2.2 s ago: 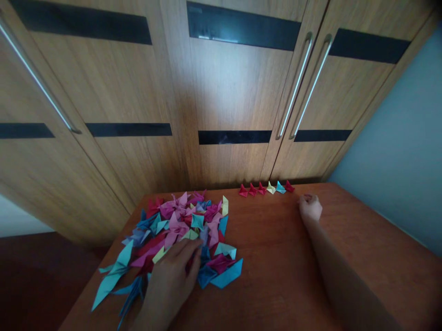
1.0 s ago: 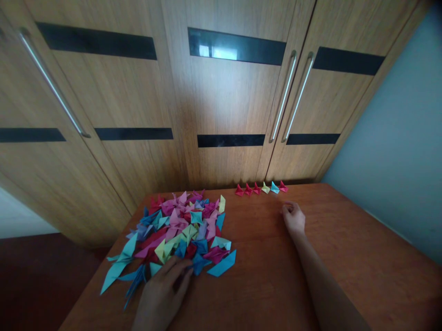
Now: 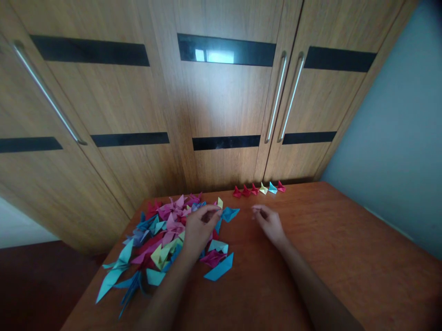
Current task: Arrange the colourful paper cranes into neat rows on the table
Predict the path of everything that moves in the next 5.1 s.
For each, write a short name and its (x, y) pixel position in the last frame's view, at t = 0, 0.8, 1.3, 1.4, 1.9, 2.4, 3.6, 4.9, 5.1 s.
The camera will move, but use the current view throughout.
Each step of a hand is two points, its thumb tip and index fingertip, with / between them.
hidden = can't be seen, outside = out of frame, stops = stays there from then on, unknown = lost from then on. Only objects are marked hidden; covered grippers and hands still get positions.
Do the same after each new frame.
blue paper crane: (229, 214) (230, 222) (292, 197) (293, 195) (291, 188) stops
light teal paper crane: (193, 221) (193, 221) (193, 221) (193, 221) (193, 221) (193, 221) (193, 221) (205, 221) (216, 228)
left hand: (220, 212)/(221, 211) (220, 222)/(222, 219) (217, 248)/(222, 248) (214, 250)/(221, 250) (218, 256)/(225, 253) (217, 255)/(225, 252) (201, 239)/(206, 235) (193, 224)/(196, 223) (205, 232)/(208, 230)
right hand: (255, 210)/(252, 209) (240, 222)/(237, 223) (296, 202)/(296, 204) (296, 200)/(297, 203) (292, 192)/(295, 192) (291, 191)/(295, 193) (276, 210)/(274, 209) (260, 213)/(257, 214) (241, 225)/(238, 224)

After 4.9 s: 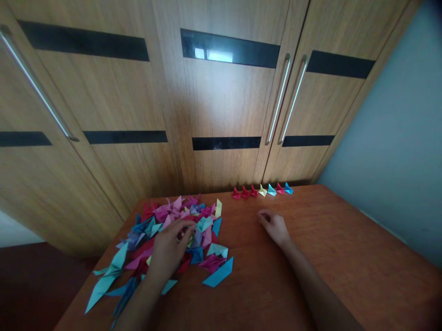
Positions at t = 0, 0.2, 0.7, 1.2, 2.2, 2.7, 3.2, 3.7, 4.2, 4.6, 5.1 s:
light teal paper crane: (204, 223) (216, 231) (220, 241) (219, 241) (301, 194) (298, 188) stops
magenta paper crane: (212, 263) (212, 263) (212, 263) (212, 263) (212, 263) (212, 263) (212, 263) (212, 263) (212, 263) (214, 267) (214, 254)
left hand: (193, 227)/(195, 226) (205, 236)/(208, 233) (214, 242)/(217, 239) (211, 240)/(220, 236) (214, 248)/(222, 241) (213, 246)/(220, 239) (213, 247)/(220, 240) (191, 232)/(195, 227) (206, 264)/(205, 262) (205, 269)/(209, 267) (206, 252)/(213, 249)
right hand: (260, 215)/(257, 216) (242, 228)/(239, 227) (228, 241)/(226, 245) (231, 240)/(226, 243) (303, 200)/(306, 201) (300, 193)/(304, 196) (300, 193)/(304, 195) (306, 200)/(310, 199) (279, 209)/(278, 208) (257, 217)/(256, 217) (257, 216)/(256, 217)

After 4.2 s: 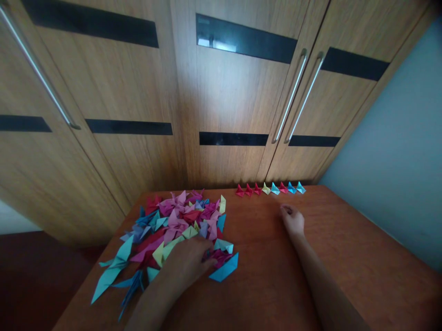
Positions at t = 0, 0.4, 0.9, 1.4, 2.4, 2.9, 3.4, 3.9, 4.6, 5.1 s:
magenta paper crane: (220, 258) (220, 262) (222, 249) (223, 235) (229, 235) (296, 194) (318, 196) (309, 189) stops
left hand: (213, 259)/(211, 257) (211, 263)/(215, 262) (214, 247)/(220, 244) (211, 236)/(213, 238) (219, 237)/(221, 239) (221, 236)/(224, 238) (222, 240)/(226, 242) (222, 241)/(225, 245) (223, 242)/(227, 245) (204, 234)/(208, 227)
right hand: (282, 208)/(281, 207) (261, 215)/(259, 214) (262, 214)/(260, 214) (240, 232)/(235, 230) (236, 237)/(233, 239) (299, 201)/(297, 203) (320, 203)/(323, 206) (311, 193)/(315, 196) (311, 193)/(316, 194) (289, 207)/(290, 208)

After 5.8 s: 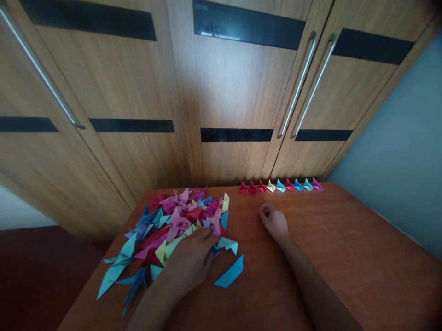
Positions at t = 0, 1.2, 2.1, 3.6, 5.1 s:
blue paper crane: (215, 251) (222, 234) (252, 204) (250, 195) (250, 195)
left hand: (207, 254)/(220, 247) (215, 237)/(220, 235) (215, 236)/(224, 233) (208, 232)/(214, 225) (226, 237)/(227, 228)
right hand: (262, 212)/(262, 212) (227, 242)/(223, 232) (256, 209)/(258, 211) (261, 202)/(261, 206) (237, 241)/(230, 235)

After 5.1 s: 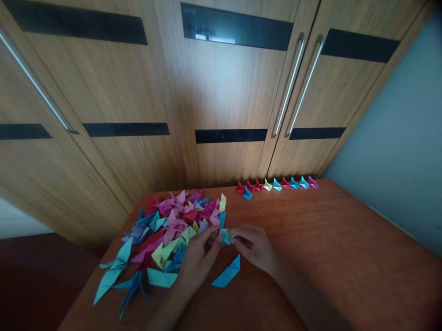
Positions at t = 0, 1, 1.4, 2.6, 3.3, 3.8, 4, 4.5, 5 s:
light teal paper crane: (226, 237) (261, 197) (257, 193) stops
red paper crane: (191, 215) (191, 215) (191, 215) hidden (196, 214) (195, 213) (196, 213) (195, 211) (213, 220)
left hand: (222, 237)/(224, 229) (220, 237)/(224, 231) (218, 237)/(222, 231) (198, 227)/(200, 216) (196, 217)/(195, 213) (194, 215)/(196, 210) (195, 215)/(199, 212) (195, 211)/(197, 214) (208, 222)/(206, 220)
right hand: (233, 241)/(226, 236) (262, 202)/(266, 202) (259, 197)/(262, 197) (273, 204)/(272, 206) (272, 206)/(271, 207) (273, 206)/(271, 207) (273, 207)/(271, 207) (272, 206)/(270, 207) (257, 211)/(256, 211)

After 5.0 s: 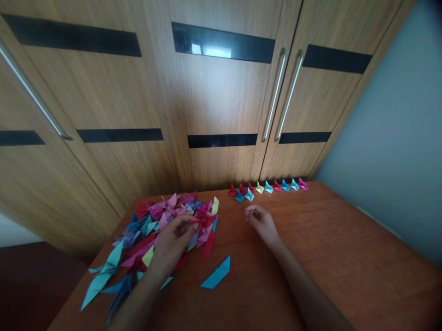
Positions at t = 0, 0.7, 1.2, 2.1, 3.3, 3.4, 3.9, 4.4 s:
red paper crane: (202, 222) (229, 215) (261, 202) (257, 195) stops
lavender paper crane: (193, 240) (193, 240) (193, 240) (193, 240) (193, 240) (195, 234) (199, 226) (219, 235)
left hand: (197, 225)/(196, 223) (202, 238)/(207, 234) (206, 244)/(213, 242) (205, 245)/(213, 240) (193, 241)/(200, 230) (193, 239)/(199, 227) (195, 235)/(193, 217) (212, 253)/(226, 245)
right hand: (247, 213)/(246, 213) (240, 220)/(239, 220) (264, 207)/(266, 208) (259, 200)/(263, 198) (270, 210)/(269, 210) (269, 210)/(269, 210) (260, 209)/(260, 211) (221, 234)/(217, 230)

